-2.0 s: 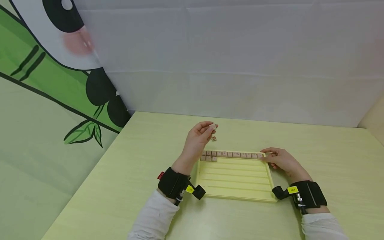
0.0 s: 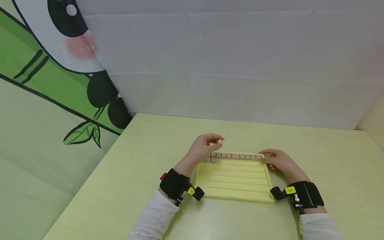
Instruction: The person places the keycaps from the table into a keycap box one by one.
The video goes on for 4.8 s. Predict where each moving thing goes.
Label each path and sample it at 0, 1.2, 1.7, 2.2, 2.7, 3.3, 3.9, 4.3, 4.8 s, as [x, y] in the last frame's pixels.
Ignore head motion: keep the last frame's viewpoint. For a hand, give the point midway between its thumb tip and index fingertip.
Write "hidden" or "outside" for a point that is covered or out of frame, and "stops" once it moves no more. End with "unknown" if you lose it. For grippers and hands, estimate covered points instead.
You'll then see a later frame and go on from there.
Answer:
small pinkish-beige keycap: [220, 142] hidden hidden hidden hidden [218, 162] stops
left hand: [217, 141] [215, 160] [212, 167] [213, 162] [216, 158] [205, 148] [207, 140] [209, 143] [203, 144]
right hand: [253, 156] [253, 158] [250, 168] [251, 162] [255, 157] [253, 161] [253, 162] [254, 158] [254, 156]

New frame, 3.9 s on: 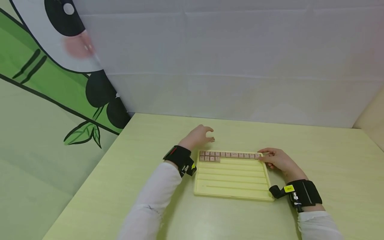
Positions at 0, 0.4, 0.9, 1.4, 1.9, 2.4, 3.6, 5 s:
small pinkish-beige keycap: [212, 139] [213, 138] [214, 138] [214, 137] [214, 136] [219, 133] [221, 137] [220, 140]
left hand: [208, 136] [209, 138] [204, 140] [205, 136] [210, 133] [214, 132] [218, 139] [218, 140]

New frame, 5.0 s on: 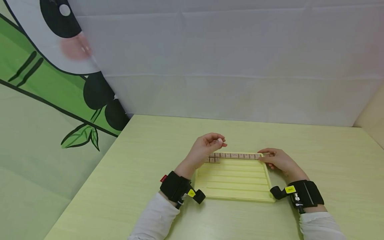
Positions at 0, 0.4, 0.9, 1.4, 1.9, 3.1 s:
left hand: [218, 141] [218, 141] [218, 139] [221, 141] [223, 150] unknown

